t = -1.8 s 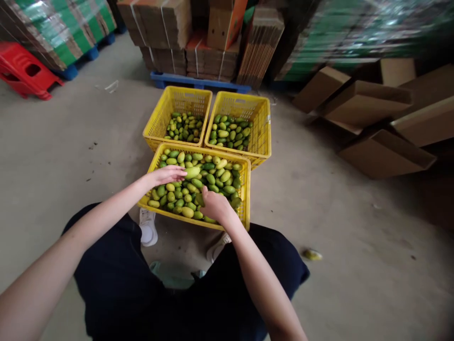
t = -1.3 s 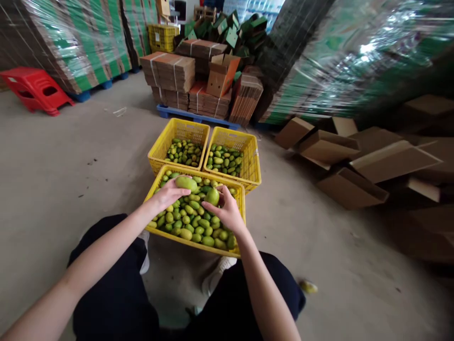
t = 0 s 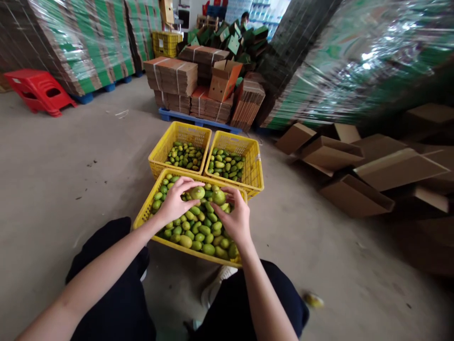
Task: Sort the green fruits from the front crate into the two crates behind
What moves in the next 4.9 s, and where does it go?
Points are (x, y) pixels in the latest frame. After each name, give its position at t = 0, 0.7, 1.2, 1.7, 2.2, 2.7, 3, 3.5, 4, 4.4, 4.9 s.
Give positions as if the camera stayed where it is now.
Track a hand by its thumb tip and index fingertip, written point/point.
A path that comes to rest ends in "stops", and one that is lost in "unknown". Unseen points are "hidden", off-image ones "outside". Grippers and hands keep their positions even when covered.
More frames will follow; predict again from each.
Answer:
light green mango: (197, 192) (197, 193) (197, 192) (196, 191) (200, 190) (196, 187) (194, 187) (193, 194) (190, 192) (187, 194) (186, 193)
olive green mango: (219, 197) (210, 196) (209, 196) (207, 194) (216, 192) (217, 194) (222, 196) (218, 197) (215, 201) (214, 205) (213, 206)
left hand: (201, 200)/(204, 186) (197, 198)/(205, 182) (192, 192)/(196, 191) (190, 191)/(195, 188) (205, 201)/(203, 183) (193, 183)/(203, 176) (200, 183)/(201, 182) (194, 184)/(202, 184) (191, 178)/(197, 186) (195, 179)/(195, 183) (192, 178)/(193, 181)
right hand: (212, 203)/(218, 191) (208, 200)/(209, 188) (208, 193)/(213, 194) (206, 195)/(212, 191) (213, 198)/(215, 185) (223, 192)/(218, 184) (217, 187)/(220, 191) (223, 185)/(217, 186) (215, 186)/(211, 193) (213, 189)/(213, 193) (211, 191)/(207, 195)

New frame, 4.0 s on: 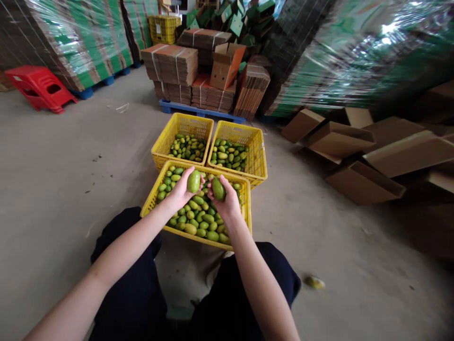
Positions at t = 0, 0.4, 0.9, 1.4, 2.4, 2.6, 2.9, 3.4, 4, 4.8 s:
light green mango: (194, 181) (191, 182) (190, 182) (192, 190) (194, 181) (198, 176) (195, 177) (199, 173) (205, 180) (193, 180)
olive green mango: (218, 189) (217, 193) (216, 193) (220, 198) (214, 184) (213, 179) (219, 177) (221, 178) (220, 181) (223, 185)
left hand: (194, 168)/(200, 175) (198, 168)/(198, 172) (195, 168)/(196, 170) (196, 169)/(200, 183) (193, 175)/(199, 173) (197, 171)/(201, 167) (193, 168)/(200, 171) (205, 179)/(200, 168) (210, 185)/(207, 175) (194, 171)/(206, 171)
right hand: (218, 174)/(214, 181) (216, 177)/(216, 181) (215, 179)/(210, 183) (221, 183)/(214, 189) (216, 179)/(213, 179) (212, 181)/(216, 172) (213, 184)/(223, 169) (216, 184)/(224, 173) (215, 186)/(225, 178) (227, 174)/(220, 175)

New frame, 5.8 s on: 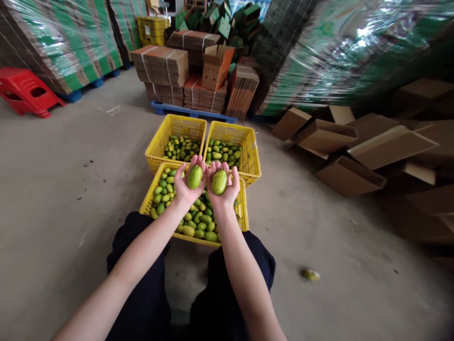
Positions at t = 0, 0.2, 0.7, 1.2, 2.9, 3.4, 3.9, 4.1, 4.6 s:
light green mango: (194, 176) (193, 176) (191, 172) (189, 172) (148, 173) (179, 237) hidden hidden hidden
left hand: (187, 164)/(194, 154) (188, 164)/(194, 157) (189, 160)/(192, 160) (190, 160)/(195, 165) (148, 166)/(154, 161) (182, 224)/(182, 221) (218, 135)/(210, 127) (199, 187)/(191, 171) (203, 194)/(191, 190)
right hand: (233, 165)/(225, 166) (226, 164)/(223, 166) (214, 171)/(218, 173) (219, 168)/(213, 172) (186, 212)/(182, 213) (199, 230)/(199, 225) (208, 221)/(212, 213) (207, 226)/(210, 217) (205, 231)/(204, 221)

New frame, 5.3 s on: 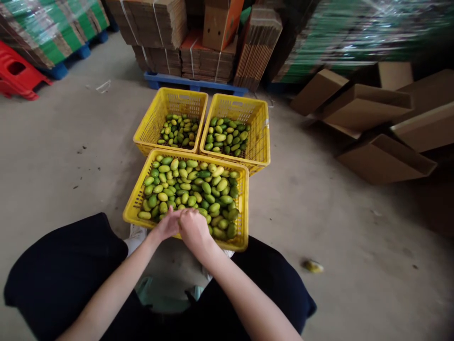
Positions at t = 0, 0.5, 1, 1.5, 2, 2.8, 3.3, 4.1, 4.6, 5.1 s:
dark green pointed mango: hidden hidden (195, 174) (182, 192) (185, 180) (182, 179) (180, 183) (174, 181) (172, 189) (176, 178)
yellow-green mango: hidden hidden (214, 189) (209, 190) (202, 178) (199, 177) (197, 187) (199, 180) (191, 189) (194, 184)
left hand: (175, 204)/(189, 211) (203, 179)/(200, 174) (193, 178)/(187, 174) (179, 180)/(190, 181) (189, 189)/(193, 172) (187, 189)/(188, 169) (180, 179)/(185, 168) (183, 190)/(184, 174) (179, 172)/(180, 187) (178, 179)/(181, 167)
right hand: (186, 220)/(184, 217) (192, 232)/(191, 229) (205, 195)/(206, 187) (210, 197)/(208, 177) (193, 187)/(203, 167) (201, 188)/(207, 168) (198, 184)/(202, 164) (188, 188)/(197, 171) (186, 186)/(188, 192) (180, 189)/(189, 186)

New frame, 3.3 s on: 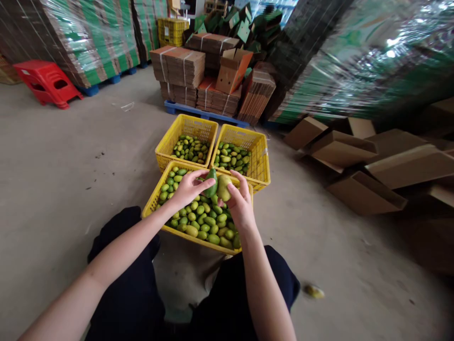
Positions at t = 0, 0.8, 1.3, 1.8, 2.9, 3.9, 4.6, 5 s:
dark green pointed mango: (211, 184) (210, 180) (202, 189) (208, 180) (199, 181) (196, 185) stops
left hand: (215, 179)/(214, 174) (217, 187)/(218, 176) (210, 176)/(208, 188) (211, 180)/(211, 173) (204, 166)/(206, 176) (205, 169)/(205, 176) (195, 175)/(199, 177) (204, 172)/(199, 175)
right hand: (228, 184)/(229, 171) (216, 188)/(223, 177) (218, 185)/(216, 192) (211, 188)/(216, 188) (226, 176)/(217, 183) (228, 175)/(217, 183) (223, 176)/(217, 186) (223, 180)/(221, 184)

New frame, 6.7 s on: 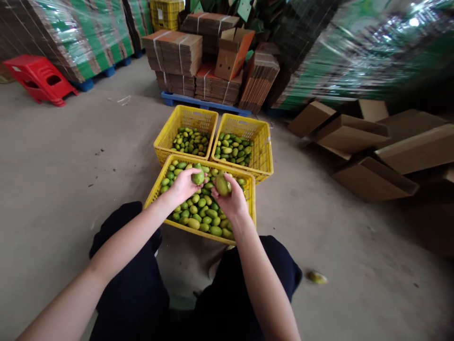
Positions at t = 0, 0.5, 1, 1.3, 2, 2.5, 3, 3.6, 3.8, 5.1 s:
dark green pointed mango: (198, 175) (201, 172) (202, 165) (205, 171) (194, 171) (207, 171) (205, 171) (203, 168) (203, 191) hidden
yellow-green mango: (222, 185) (223, 181) (233, 174) (223, 177) (236, 182) (230, 176) (226, 178) (226, 180) (232, 189) (202, 234)
left hand: (200, 171)/(204, 170) (197, 164)/(206, 172) (210, 172)/(203, 161) (211, 177)/(211, 165) (193, 158)/(203, 151) (204, 156)/(219, 152) (199, 155)/(214, 151) (199, 158)/(212, 154) (209, 181)/(212, 184) (171, 209)/(170, 201)
right hand: (223, 172)/(222, 178) (226, 175)/(216, 176) (225, 175)/(240, 168) (220, 181)/(234, 169) (247, 170)/(241, 165) (249, 166)/(234, 159) (240, 166)/(230, 163) (237, 169)/(231, 165) (235, 179)/(236, 177) (196, 214)/(194, 214)

